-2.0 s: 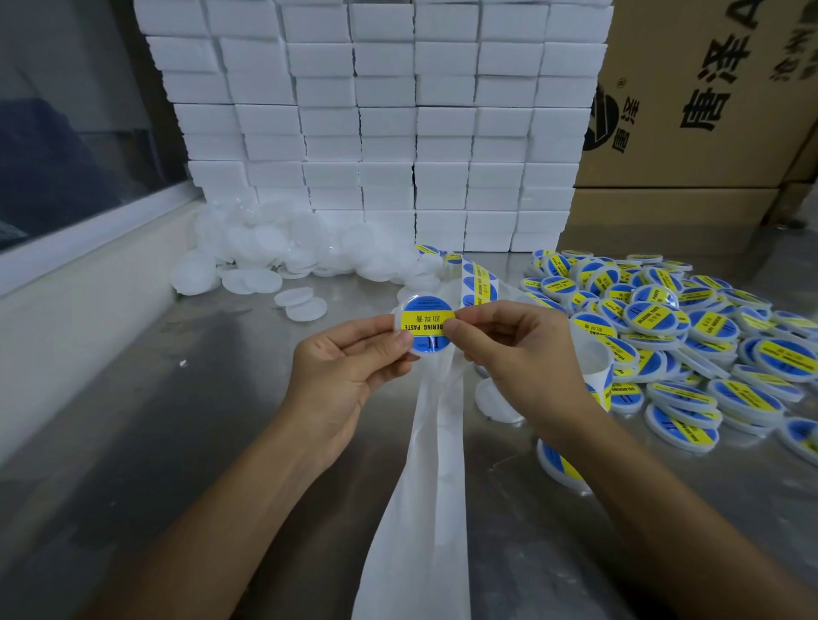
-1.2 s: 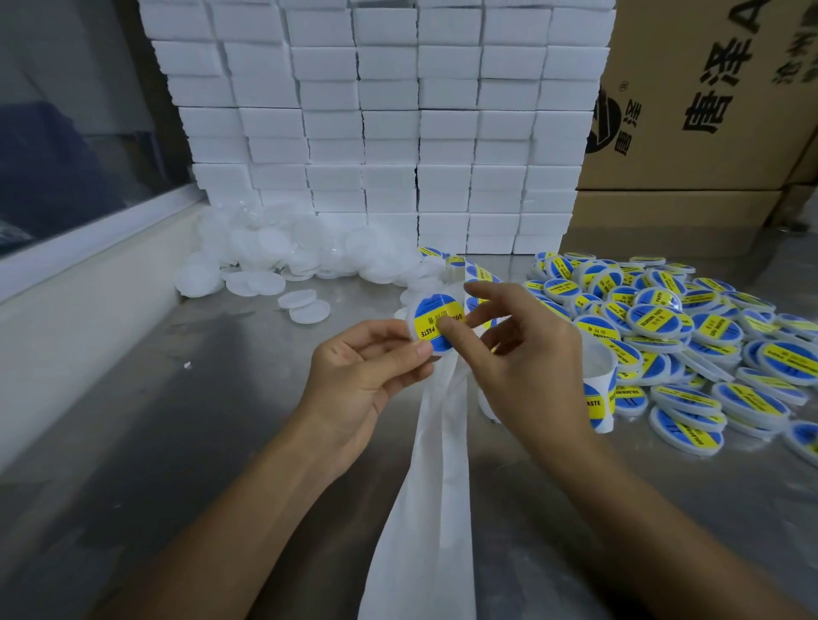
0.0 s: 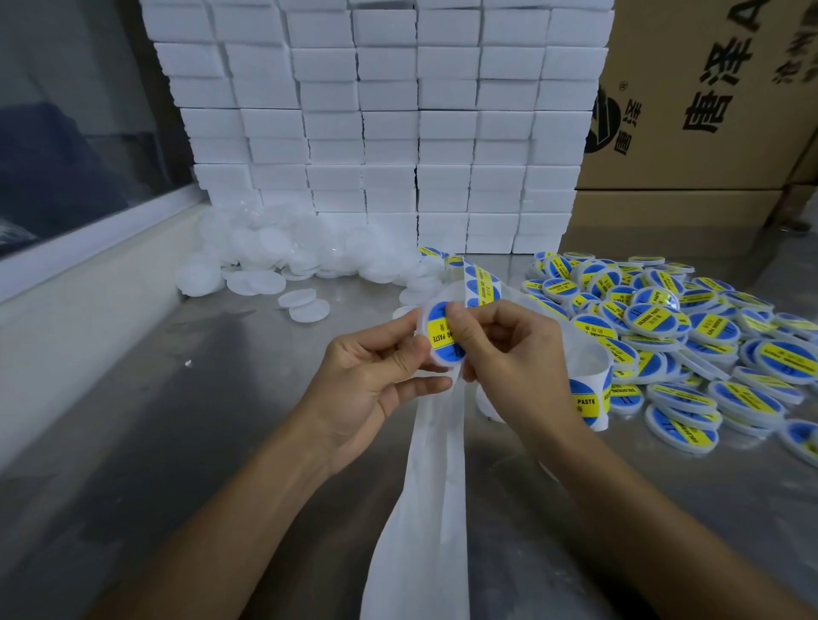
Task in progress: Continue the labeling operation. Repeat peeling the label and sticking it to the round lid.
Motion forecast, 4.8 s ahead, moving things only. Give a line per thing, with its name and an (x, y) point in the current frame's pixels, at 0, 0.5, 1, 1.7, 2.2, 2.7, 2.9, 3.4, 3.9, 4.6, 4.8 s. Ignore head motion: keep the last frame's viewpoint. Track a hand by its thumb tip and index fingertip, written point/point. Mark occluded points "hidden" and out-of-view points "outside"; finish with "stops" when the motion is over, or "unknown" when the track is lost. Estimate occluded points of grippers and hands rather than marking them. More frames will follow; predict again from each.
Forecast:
round white plastic lid: (444, 334) (428, 332) (430, 353) (444, 342) (554, 299) (605, 328) hidden hidden hidden hidden hidden
round blue and yellow label: (446, 334) (428, 332) (431, 353) (444, 342) (554, 297) (605, 327) hidden hidden hidden hidden hidden
round blue and yellow label: hidden hidden hidden hidden hidden hidden hidden (492, 317) (469, 296) (429, 312) (425, 319)
long white label backing strip: (440, 410) (440, 410) (440, 410) (440, 410) (440, 410) (447, 417) (450, 417) (443, 410) (472, 391) (437, 404) (431, 406)
left hand: (425, 346)/(441, 314) (402, 330)/(420, 307) (404, 326)/(432, 323) (412, 323)/(429, 317) (464, 364)/(434, 338) (483, 377)/(457, 361) (474, 396)/(464, 378) (451, 388)/(460, 385) (464, 371)/(459, 352) (430, 340)/(422, 355) (429, 343)/(418, 364)
right hand: (447, 304)/(446, 328) (439, 331)/(440, 299) (442, 316)/(446, 330) (409, 364)/(423, 288) (524, 298)/(542, 285) (591, 316)/(609, 337) (565, 296)/(571, 308) (493, 324)/(510, 321) (487, 321)/(482, 290) (439, 339)/(438, 332) (441, 338)/(438, 338)

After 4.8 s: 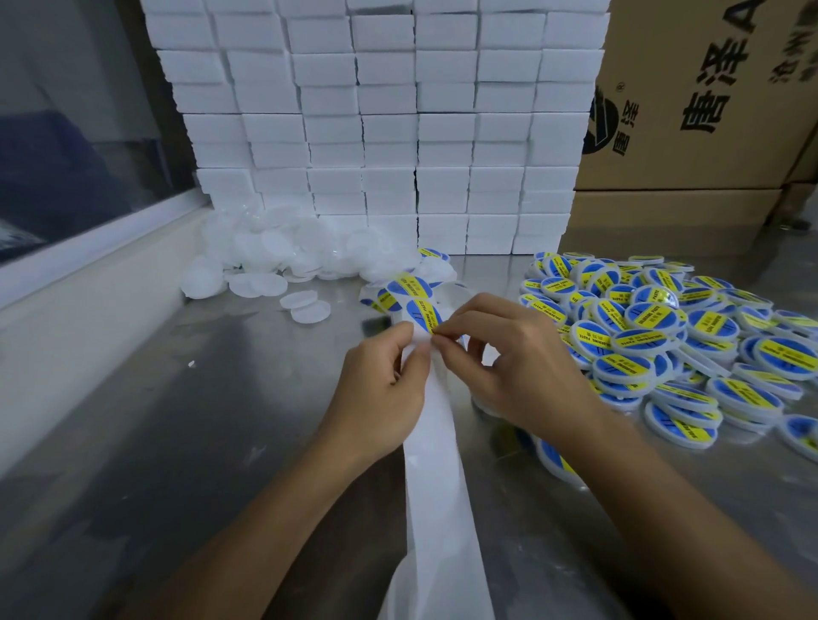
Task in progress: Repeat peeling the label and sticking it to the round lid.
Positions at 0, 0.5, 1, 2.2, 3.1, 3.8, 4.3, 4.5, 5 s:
round white plastic lid: (311, 312) (311, 312) (311, 312) (329, 319) (399, 295) (417, 296) (433, 300) stops
round blue and yellow label: (424, 317) (474, 287) (491, 272) (483, 280) (473, 252) (477, 270) (442, 304) stops
round blue and yellow label: (410, 289) (425, 282) (428, 323) (428, 323) (428, 323) hidden hidden hidden hidden
left hand: (428, 341)/(418, 362) (415, 341)/(431, 349) (344, 331)/(327, 302) (304, 314)/(308, 298) (376, 311)/(373, 301) (403, 317)/(401, 301) (413, 319)/(409, 304) (416, 319)/(414, 303) (423, 319)/(413, 303)
right hand: (440, 336)/(437, 336) (495, 295)/(490, 297) (513, 276)/(517, 264) (503, 285)/(512, 264) (470, 290)/(488, 261) (498, 279)/(495, 277) (466, 297)/(467, 292) (463, 300)/(465, 294) (461, 306)/(462, 299)

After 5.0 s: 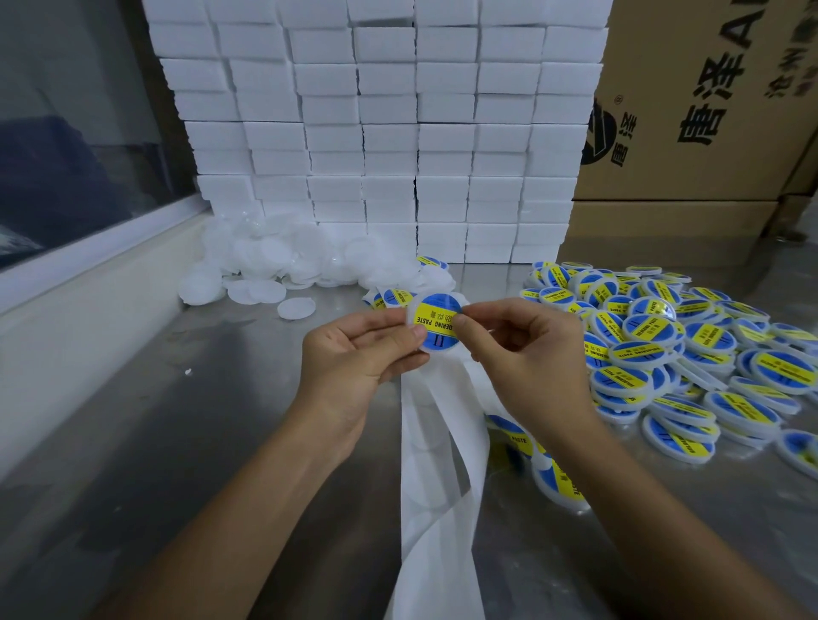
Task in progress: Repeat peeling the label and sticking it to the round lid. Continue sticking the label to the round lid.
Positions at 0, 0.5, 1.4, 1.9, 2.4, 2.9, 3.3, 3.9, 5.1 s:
round white plastic lid: (436, 322) (438, 306) (446, 317) (460, 344) (434, 326) (440, 328) (571, 310) (588, 327) hidden
round blue and yellow label: (438, 321) (442, 306) (449, 315) (461, 344) (435, 326) (441, 328) (571, 309) (588, 326) hidden
round blue and yellow label: hidden hidden hidden hidden hidden hidden (441, 339) (426, 330) (439, 322)
long white label backing strip: (442, 415) (442, 415) (442, 415) (442, 415) (442, 415) (442, 415) (452, 419) (435, 408) (427, 400)
left hand: (421, 332)/(411, 315) (435, 340)/(424, 322) (432, 341)/(432, 331) (445, 355)/(443, 354) (399, 323)/(408, 318) (408, 324)/(417, 319) (460, 367)/(452, 344) (425, 375)/(422, 332) (440, 363)/(439, 337)
right hand: (459, 318)/(460, 311) (440, 318)/(457, 282) (440, 317)/(458, 301) (456, 308)/(481, 333) (449, 341)/(444, 301) (416, 364)/(439, 290) (548, 314)/(570, 297) (561, 315)/(567, 309) (456, 345)/(455, 346)

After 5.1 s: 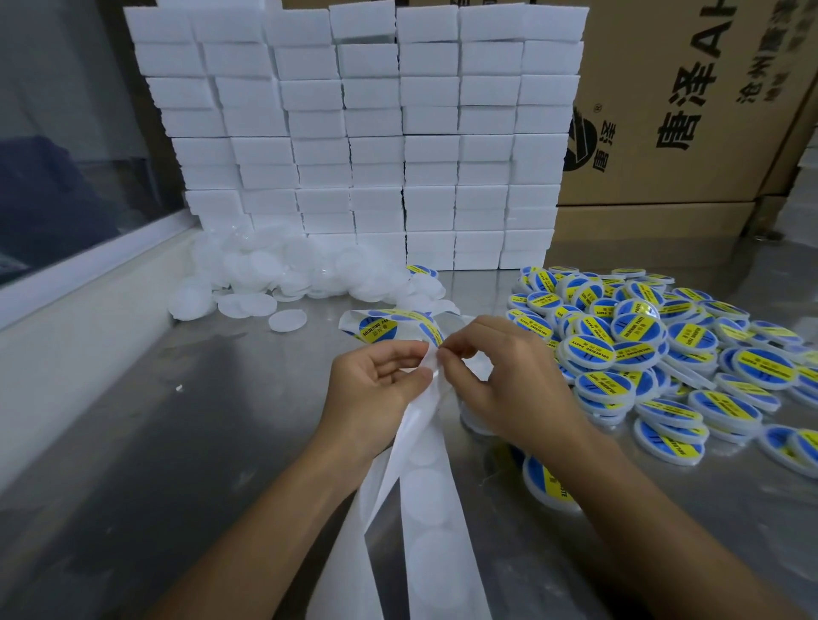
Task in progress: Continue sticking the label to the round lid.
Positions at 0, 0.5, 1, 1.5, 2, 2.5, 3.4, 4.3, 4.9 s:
round white plastic lid: (288, 321) (288, 321) (288, 321) (310, 330) (343, 334) (415, 339) (419, 331) (428, 335) (435, 324)
round blue and yellow label: (428, 331) (474, 315) (466, 283) (463, 301) (446, 301) (435, 282) (434, 321) (431, 329) (437, 319)
left hand: (430, 372)/(428, 346) (415, 369)/(413, 337) (320, 351)/(308, 328) (302, 336)/(303, 341) (316, 325)/(325, 332) (375, 317)/(391, 324) (398, 335)/(392, 318) (408, 339)/(399, 319) (421, 346)/(413, 305)
right hand: (445, 353)/(445, 354) (505, 315)/(497, 321) (486, 305)/(487, 290) (483, 306)/(488, 282) (467, 313)/(471, 312) (437, 331)/(458, 297) (459, 320)/(458, 314) (451, 326)/(454, 321) (431, 337)/(446, 295)

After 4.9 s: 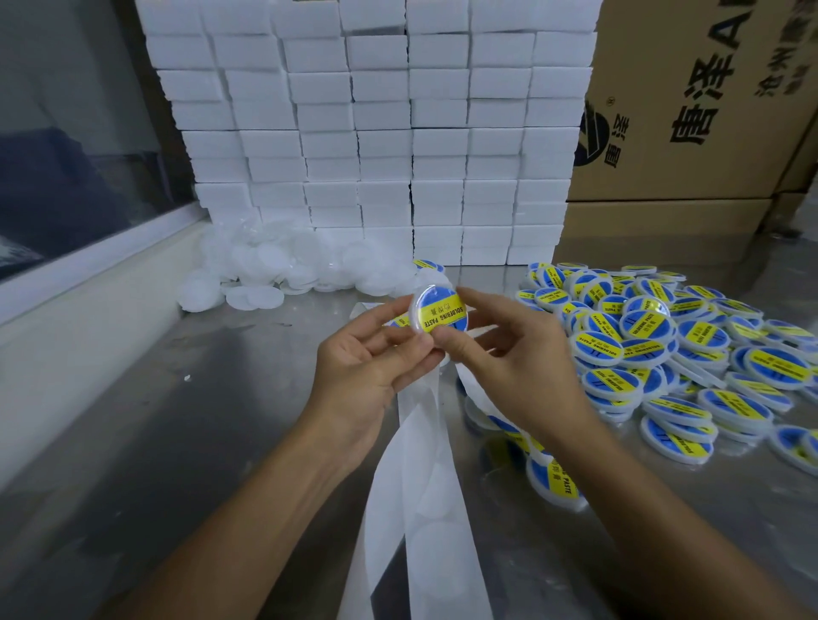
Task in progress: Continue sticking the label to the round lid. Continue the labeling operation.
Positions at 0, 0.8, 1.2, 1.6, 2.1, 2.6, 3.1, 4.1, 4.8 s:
round white plastic lid: (438, 313) (451, 329) (438, 334) (448, 340) (447, 328) (590, 340) hidden hidden hidden
round blue and yellow label: (442, 312) (452, 329) (437, 334) (448, 340) (447, 328) (589, 339) hidden hidden hidden
round blue and yellow label: (409, 325) (409, 325) (409, 325) (409, 325) (409, 325) (409, 325) (415, 320) (436, 323) (472, 283)
long white label backing strip: (421, 417) (421, 417) (421, 417) (421, 417) (421, 417) (421, 417) (424, 409) (430, 390) (434, 402)
left hand: (426, 339)/(418, 298) (427, 344)/(440, 312) (406, 331)/(425, 310) (415, 339)/(434, 320) (412, 328)/(421, 318) (433, 365)/(405, 358) (417, 351)/(415, 337) (422, 362)/(450, 343) (314, 329)/(318, 336)
right hand: (436, 330)/(452, 288) (450, 314)/(466, 324) (453, 323)/(456, 310) (456, 312)/(462, 319) (423, 357)/(449, 288) (580, 345)/(588, 352) (443, 358)/(440, 337) (444, 340)/(447, 344) (495, 304)/(491, 298)

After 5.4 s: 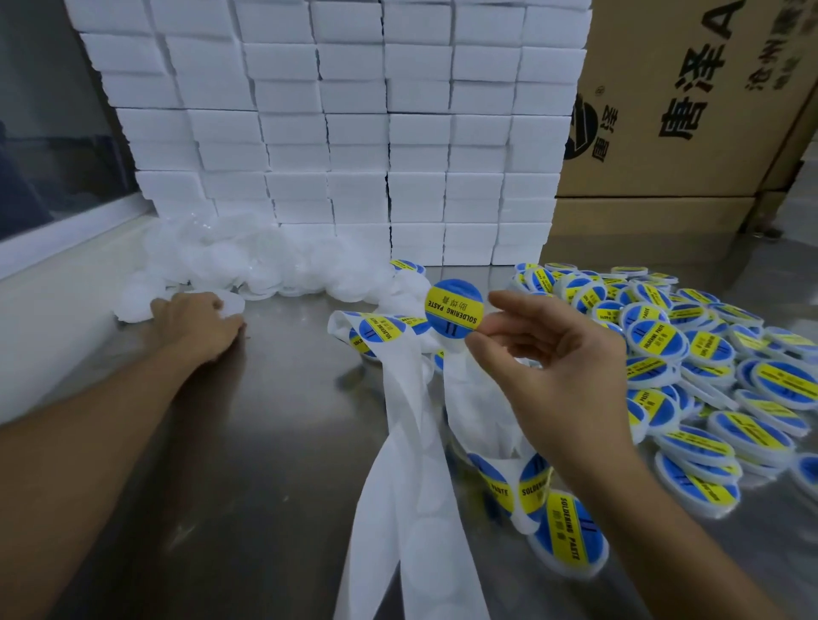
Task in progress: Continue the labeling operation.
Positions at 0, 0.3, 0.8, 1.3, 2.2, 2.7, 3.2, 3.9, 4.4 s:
round white plastic lid: (225, 304) (246, 314) (368, 325) (417, 367) (394, 372) (394, 374) (399, 372) (416, 380) (436, 415)
round blue and yellow label: (454, 308) (454, 315) (456, 281) (431, 290) (403, 355) (400, 357) (408, 352) (421, 358) (437, 393)
left hand: (239, 315)/(214, 302) (262, 316)/(234, 307) (386, 339)/(345, 305) (401, 380)/(384, 340) (369, 378)/(368, 353) (370, 378)/(363, 354) (397, 397)/(387, 364) (405, 396)/(399, 392) (407, 410)/(414, 408)
right hand: (473, 336)/(484, 298) (480, 330)/(480, 319) (467, 322)/(479, 301) (427, 356)/(454, 312) (433, 355)/(433, 348) (428, 360)/(432, 354) (402, 362)/(421, 334) (401, 376)/(419, 330) (425, 348)/(462, 376)

